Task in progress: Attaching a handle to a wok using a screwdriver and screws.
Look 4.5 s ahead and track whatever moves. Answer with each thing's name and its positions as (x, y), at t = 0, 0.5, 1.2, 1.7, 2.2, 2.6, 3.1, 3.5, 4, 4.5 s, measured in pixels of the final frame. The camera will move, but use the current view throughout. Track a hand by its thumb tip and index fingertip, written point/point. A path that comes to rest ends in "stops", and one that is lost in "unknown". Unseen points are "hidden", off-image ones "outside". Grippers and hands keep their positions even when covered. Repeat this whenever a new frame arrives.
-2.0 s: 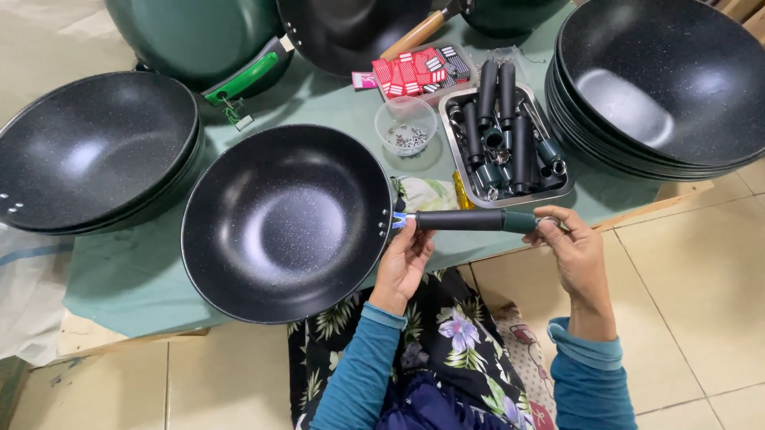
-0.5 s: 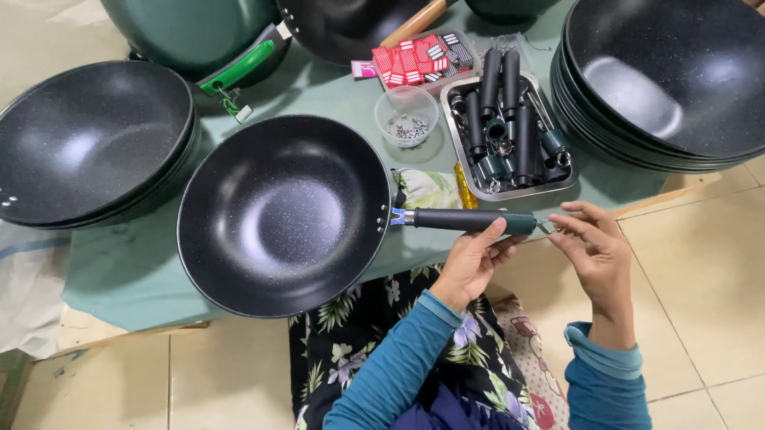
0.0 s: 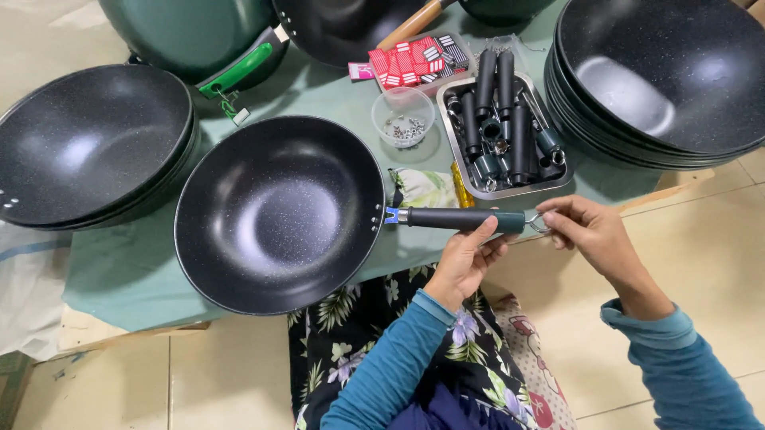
left hand: (491, 222)/(496, 222) (488, 222)/(495, 221) (487, 223)/(494, 223) (487, 223)/(494, 222) (482, 222)/(491, 222) (444, 221)/(460, 222) (393, 217)/(406, 205) stops
right hand: (551, 220)/(539, 211) (545, 227)/(536, 205) (537, 221)/(528, 206) (535, 227)/(524, 206) (520, 248)/(515, 210) (517, 240)/(514, 207) (522, 237)/(516, 204) (520, 234)/(514, 204) (526, 248)/(515, 210) (533, 235)/(512, 200)

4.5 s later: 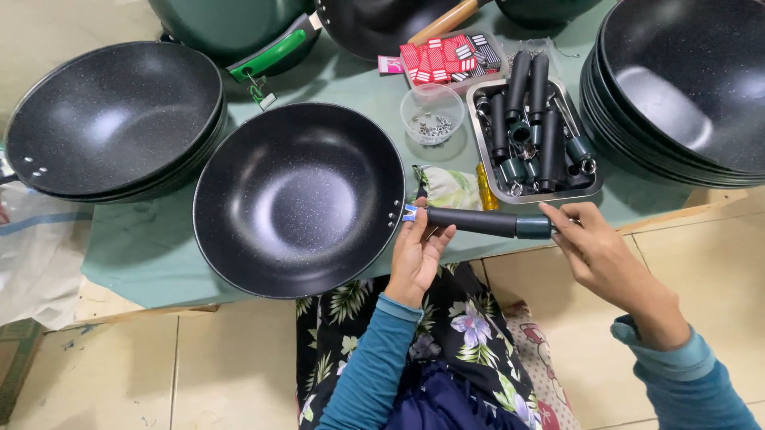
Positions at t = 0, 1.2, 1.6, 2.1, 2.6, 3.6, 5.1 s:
left hand: (418, 212)/(425, 201) (419, 212)/(424, 201) (431, 211)/(449, 206) (470, 208)/(489, 209) (472, 214)/(491, 216) stops
right hand: (560, 241)/(541, 204) (543, 236)/(536, 215) (537, 226)/(528, 209) (535, 232)/(537, 208) (557, 248)/(552, 224) (560, 245)/(555, 224) (562, 218)/(552, 238)

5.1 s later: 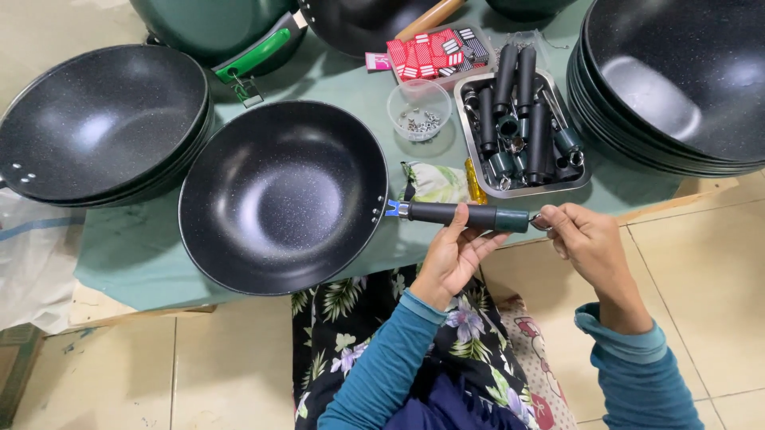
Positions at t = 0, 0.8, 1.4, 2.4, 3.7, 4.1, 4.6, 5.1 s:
right hand: (549, 209)/(540, 230) (543, 232)/(539, 219) (547, 212)/(542, 205) (544, 208)/(543, 196) (539, 213)/(537, 202) (523, 234)/(534, 212) (539, 210)/(542, 192) (534, 231)/(539, 218)

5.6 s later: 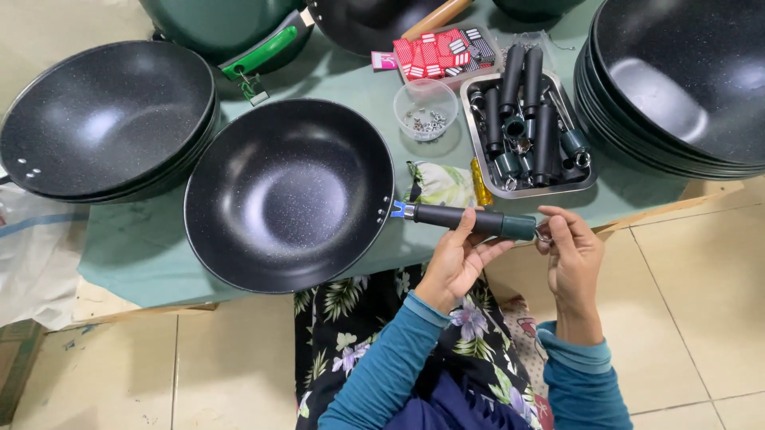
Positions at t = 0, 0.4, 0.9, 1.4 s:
right hand: (556, 215)/(546, 204) (540, 237)/(548, 218) (541, 233)/(540, 227) (546, 217)/(562, 205)

